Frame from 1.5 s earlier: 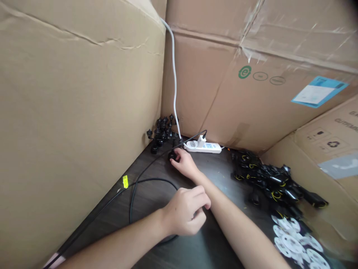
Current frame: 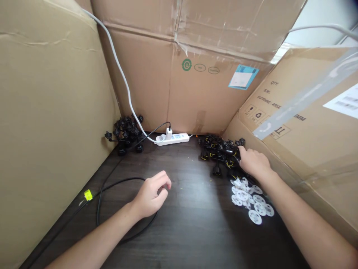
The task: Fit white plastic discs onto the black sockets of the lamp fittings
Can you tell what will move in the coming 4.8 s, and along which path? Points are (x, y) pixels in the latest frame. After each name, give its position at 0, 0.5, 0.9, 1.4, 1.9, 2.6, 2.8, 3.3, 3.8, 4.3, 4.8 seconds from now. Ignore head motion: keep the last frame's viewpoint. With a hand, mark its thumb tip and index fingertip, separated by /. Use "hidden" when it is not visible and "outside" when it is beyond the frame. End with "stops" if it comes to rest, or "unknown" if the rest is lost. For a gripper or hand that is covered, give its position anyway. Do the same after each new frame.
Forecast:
black three-lantern lamp fitting: (239, 152) (227, 149) (167, 172) (167, 183) (166, 185) (166, 186) (166, 186) (175, 171) (170, 167) (171, 166) (176, 164)
white plastic disc: (255, 217) (255, 217) (255, 217) (255, 217) (255, 217) (255, 217) (255, 217) (255, 217) (255, 217) (247, 210) (182, 185)
left hand: (162, 190)/(166, 193) (165, 190)/(169, 191) (163, 166)/(164, 169) (168, 169)/(164, 177) (169, 170)/(165, 183) (170, 173)/(163, 181) (171, 174)/(164, 181) (178, 188)/(176, 187) (174, 179)/(172, 183) (172, 177)/(171, 183) (180, 172)/(178, 174)
right hand: (243, 157)/(240, 149) (227, 154)/(229, 147) (169, 177)/(172, 167) (173, 170)/(174, 178) (171, 174)/(171, 182) (172, 176)/(173, 189) (171, 175)/(174, 187) (180, 165)/(180, 178) (261, 210)/(267, 215) (244, 211)/(251, 214) (181, 183)/(180, 183)

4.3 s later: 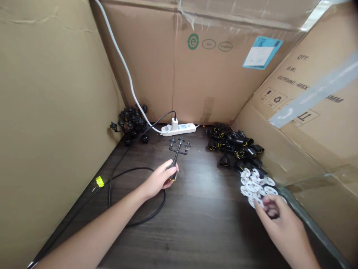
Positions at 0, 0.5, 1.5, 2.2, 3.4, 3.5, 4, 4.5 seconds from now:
black three-lantern lamp fitting: (176, 157) (181, 155) (177, 157) (181, 158) (186, 157) (192, 161) (199, 164) (204, 162)
white plastic disc: (256, 202) (188, 175) (187, 179) (183, 183) (188, 178) (188, 179) (197, 169) (201, 166)
left hand: (177, 168)/(177, 173) (186, 162)/(184, 164) (185, 168)/(183, 167) (182, 176)/(185, 169) (183, 173)/(188, 169) (185, 177)/(192, 171) (184, 171)/(185, 175) (187, 175)/(184, 183)
right hand: (253, 202)/(261, 205) (187, 173)/(186, 173) (191, 178)/(188, 177) (186, 180)/(182, 180) (189, 177)/(189, 178) (189, 177)/(189, 179) (197, 167)/(193, 164) (202, 164)/(198, 162)

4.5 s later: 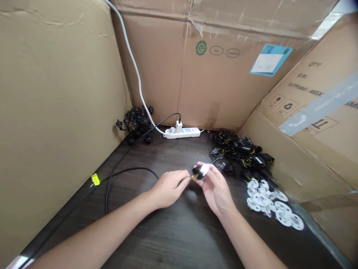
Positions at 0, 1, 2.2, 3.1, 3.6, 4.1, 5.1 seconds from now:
black three-lantern lamp fitting: (208, 166) (197, 169) (182, 158) (184, 156) (179, 152) (180, 153) (172, 162)
white plastic disc: (205, 170) (194, 175) (185, 182) (187, 187) (189, 187) (184, 190) (189, 187)
left hand: (189, 179)/(186, 187) (191, 185)/(188, 174) (178, 170)/(177, 173) (178, 173)/(179, 170) (177, 168)/(176, 167) (179, 170)/(185, 158) (184, 174)/(183, 171)
right hand: (206, 168)/(202, 165) (196, 173)/(194, 174) (187, 181)/(187, 182) (187, 184)/(186, 186) (191, 182)/(190, 185) (186, 187)/(186, 188) (192, 182)/(191, 185)

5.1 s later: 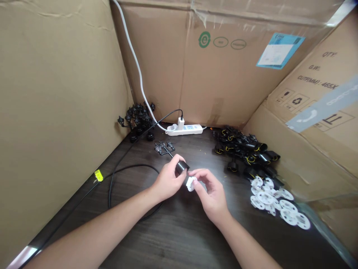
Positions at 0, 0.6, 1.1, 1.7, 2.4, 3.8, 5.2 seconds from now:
black three-lantern lamp fitting: (173, 158) (177, 160) (179, 162) stops
white plastic disc: (191, 184) (189, 179) (193, 178) (194, 179) (193, 179) (190, 176) (189, 176)
left hand: (186, 171)/(185, 167) (186, 176)/(188, 170) (193, 184)/(195, 172) (193, 186)/(198, 176) (193, 186)/(195, 178) (194, 182)/(192, 174) (193, 182)/(191, 174)
right hand: (194, 179)/(193, 182) (192, 177)/(190, 177) (194, 175)/(195, 175) (191, 174)/(198, 179) (191, 177)/(197, 175) (192, 174)/(194, 177) (189, 176)/(194, 179)

